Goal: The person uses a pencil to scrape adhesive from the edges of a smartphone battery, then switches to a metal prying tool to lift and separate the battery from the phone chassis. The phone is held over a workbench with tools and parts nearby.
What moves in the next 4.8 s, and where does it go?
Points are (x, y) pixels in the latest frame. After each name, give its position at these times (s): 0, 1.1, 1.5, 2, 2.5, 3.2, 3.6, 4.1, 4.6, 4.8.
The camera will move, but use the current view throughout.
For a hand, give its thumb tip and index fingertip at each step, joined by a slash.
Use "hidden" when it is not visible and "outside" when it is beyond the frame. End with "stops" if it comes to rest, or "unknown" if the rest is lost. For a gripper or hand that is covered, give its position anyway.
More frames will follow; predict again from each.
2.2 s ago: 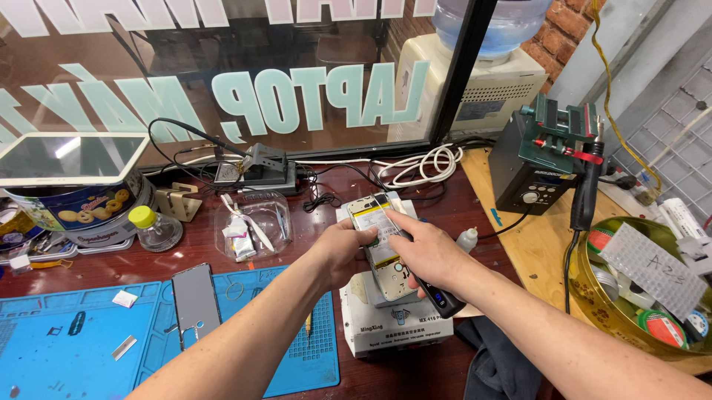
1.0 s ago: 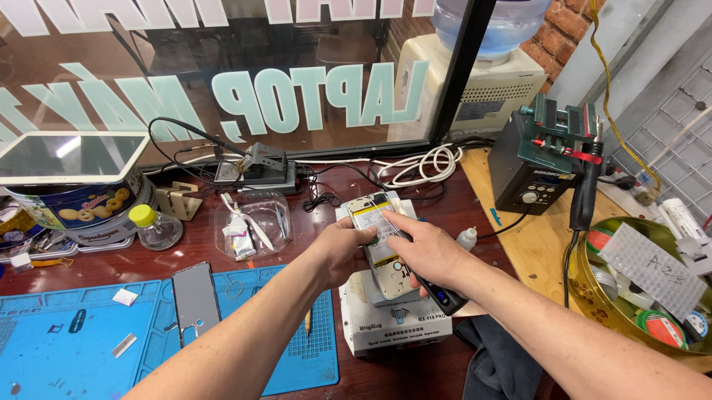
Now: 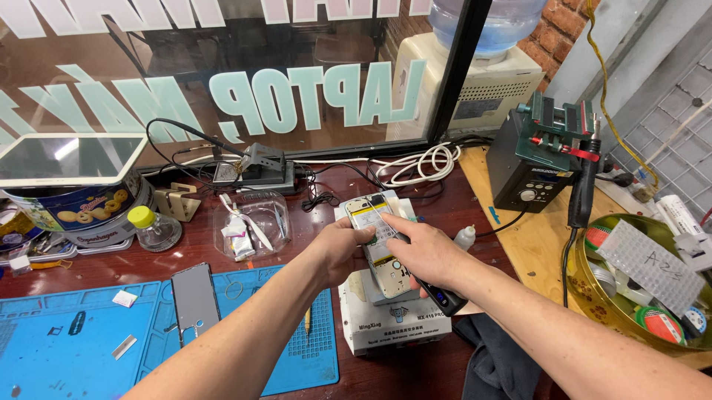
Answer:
opened smartphone with exposed battery: (378, 244) (378, 244) (378, 244) (382, 240) (381, 245) (378, 234) (383, 230) stops
black electric glue remover tool with metal tip: (428, 284) (423, 280) (424, 279) (428, 280) (429, 281) (442, 258) (424, 292) (417, 299) stops
left hand: (373, 227)/(377, 225) (372, 226)/(378, 223) (373, 228)/(376, 225) (373, 227)/(378, 223) (376, 230)/(380, 223) (365, 219)/(372, 215) (366, 236)/(370, 224) stops
right hand: (386, 244)/(380, 215) (386, 244)/(371, 211) (385, 244)/(369, 211) (391, 243)/(379, 212) (383, 242)/(374, 214) (411, 212)/(410, 182) (384, 251)/(374, 216) (384, 260)/(372, 228) (377, 265)/(364, 230) (377, 264)/(364, 231)

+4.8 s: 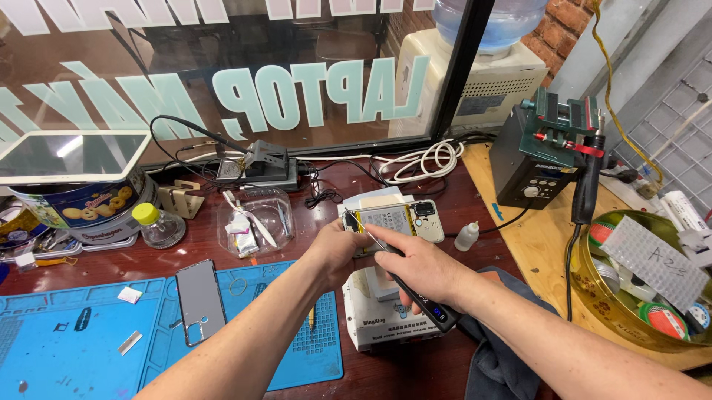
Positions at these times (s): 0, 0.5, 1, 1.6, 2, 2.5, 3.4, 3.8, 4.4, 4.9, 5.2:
opened smartphone with exposed battery: (392, 226) (391, 225) (375, 211) (370, 218) (381, 218) (368, 214) (359, 234) stops
black electric glue remover tool with metal tip: (421, 296) (426, 292) (469, 239) (452, 247) (449, 226) (456, 237) (447, 280) (441, 287) (435, 287) (433, 288) (430, 291)
left hand: (370, 234)/(377, 225) (370, 233)/(376, 226) (341, 214)/(358, 218) (360, 235)/(361, 210) (371, 259)/(379, 228) (359, 231)/(357, 213) (343, 236)/(351, 227) (341, 235)/(349, 227) unknown
right hand: (381, 260)/(368, 227) (383, 260)/(368, 226) (439, 199)/(447, 178) (429, 195)/(420, 196) (427, 191)/(425, 175) (437, 179)/(426, 169) (401, 245)/(396, 211) (393, 247)/(387, 214) (387, 250)/(382, 218) (385, 254)/(378, 219) (381, 255)/(377, 221)

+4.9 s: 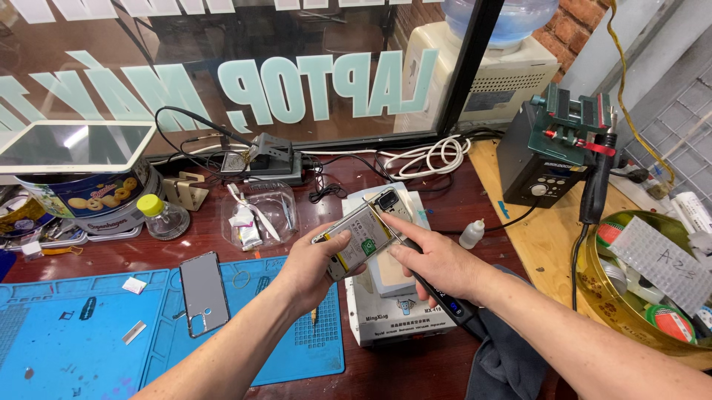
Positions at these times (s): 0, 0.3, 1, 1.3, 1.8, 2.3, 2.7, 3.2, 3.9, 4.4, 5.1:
opened smartphone with exposed battery: (362, 231) (362, 233) (363, 233) (361, 233) (363, 232) (360, 230) (361, 230) (361, 228) (363, 227) (392, 234) (395, 242)
black electric glue remover tool with metal tip: (437, 284) (434, 287) (428, 293) (424, 295) (419, 301) (421, 297) (415, 302) (417, 297) (420, 299) (482, 261) (475, 270)
left hand: (345, 231)/(356, 226) (344, 232)/(356, 225) (347, 229)/(358, 223) (349, 230)/(358, 223) (352, 237)/(358, 223) (352, 237)/(356, 220) (354, 244)/(359, 226) (355, 252)/(364, 232) (352, 248)/(363, 227) (372, 238)/(379, 231) (374, 245)/(354, 238)
right hand: (389, 249)/(384, 214) (386, 250)/(382, 216) (382, 260)/(370, 223) (377, 263)/(364, 228) (372, 269)/(357, 234) (373, 266)/(363, 229) (364, 276)/(349, 238) (363, 272)/(346, 237) (366, 269)/(347, 238) (450, 216)/(448, 192) (438, 222)/(436, 206)

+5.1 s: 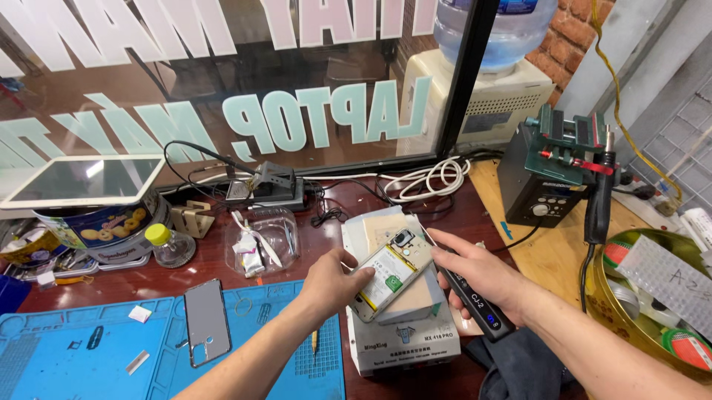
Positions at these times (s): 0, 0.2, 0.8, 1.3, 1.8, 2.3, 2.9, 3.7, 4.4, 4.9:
black electric glue remover tool with metal tip: (473, 298) (471, 301) (382, 294) (358, 294) (423, 293) (474, 308) (474, 326) (484, 346) (460, 323) (475, 302)
left hand: (371, 272)/(352, 265) (368, 224)/(364, 221) (330, 213)/(338, 215) (306, 211)/(310, 211) (286, 288)/(286, 292) (303, 261)/(309, 252) (399, 291)/(370, 265) (397, 294)/(369, 263) (403, 297)/(372, 266) (403, 299)/(372, 266)
right hand: (432, 250)/(432, 233) (420, 261)/(407, 235) (342, 244)/(336, 243) (312, 250)/(311, 260) (370, 249)/(372, 247) (437, 266)/(436, 243) (434, 285)/(428, 252) (440, 305)/(440, 263) (421, 286)/(420, 249) (432, 279)/(423, 240)

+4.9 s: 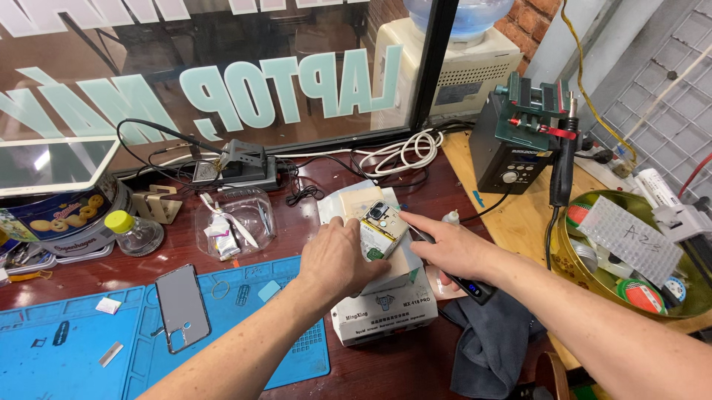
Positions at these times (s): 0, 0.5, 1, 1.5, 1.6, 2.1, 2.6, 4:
black electric glue remover tool with metal tip: (455, 268) (463, 261) (467, 257) (465, 263) (464, 264) (455, 245) (414, 250) (418, 247)
left hand: (385, 269)/(353, 239) (385, 270)/(353, 240) (388, 268)/(352, 236) (388, 268)/(354, 239) (388, 270)/(353, 238) (390, 273)/(353, 239) (354, 201)/(354, 197) (340, 210)/(335, 200)
right hand: (413, 248)/(402, 211) (415, 242)/(395, 207) (422, 243)/(403, 210) (424, 246)/(402, 208) (423, 246)/(407, 211) (421, 217)/(413, 179) (381, 220)/(377, 191) (394, 209)/(399, 192)

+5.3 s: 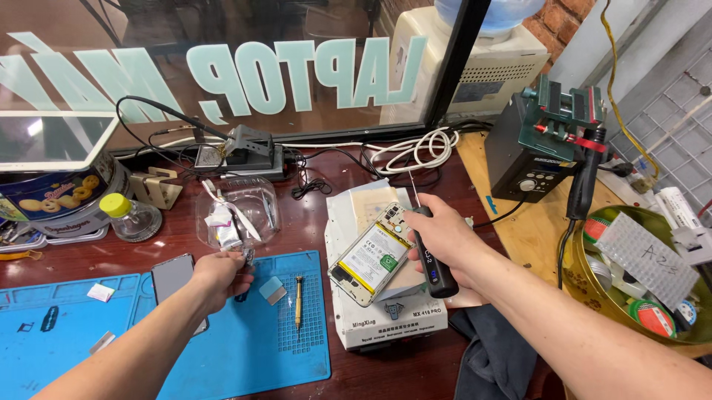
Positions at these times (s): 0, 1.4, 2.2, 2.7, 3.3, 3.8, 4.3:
opened smartphone with exposed battery: (374, 254) (383, 248) (385, 220) (385, 217) (388, 222) stops
black electric glue remover tool with metal tip: (433, 253) (484, 310) (468, 299) (455, 270) (416, 283) (414, 278) (424, 278)
small black camera cover: (248, 257) (296, 255) hidden hidden hidden hidden hidden
left hand: (241, 257)/(247, 259) (414, 257)/(380, 219) (364, 212)/(370, 205) (342, 209)/(350, 214) (342, 224)/(355, 219) (343, 226)/(351, 221) (343, 226)/(351, 225)
right hand: (404, 217)/(408, 201) (446, 272)/(440, 234) (439, 279)/(445, 243) (417, 242)/(419, 195) (380, 248)/(362, 214) (375, 249)/(353, 218) (382, 254)/(357, 224)

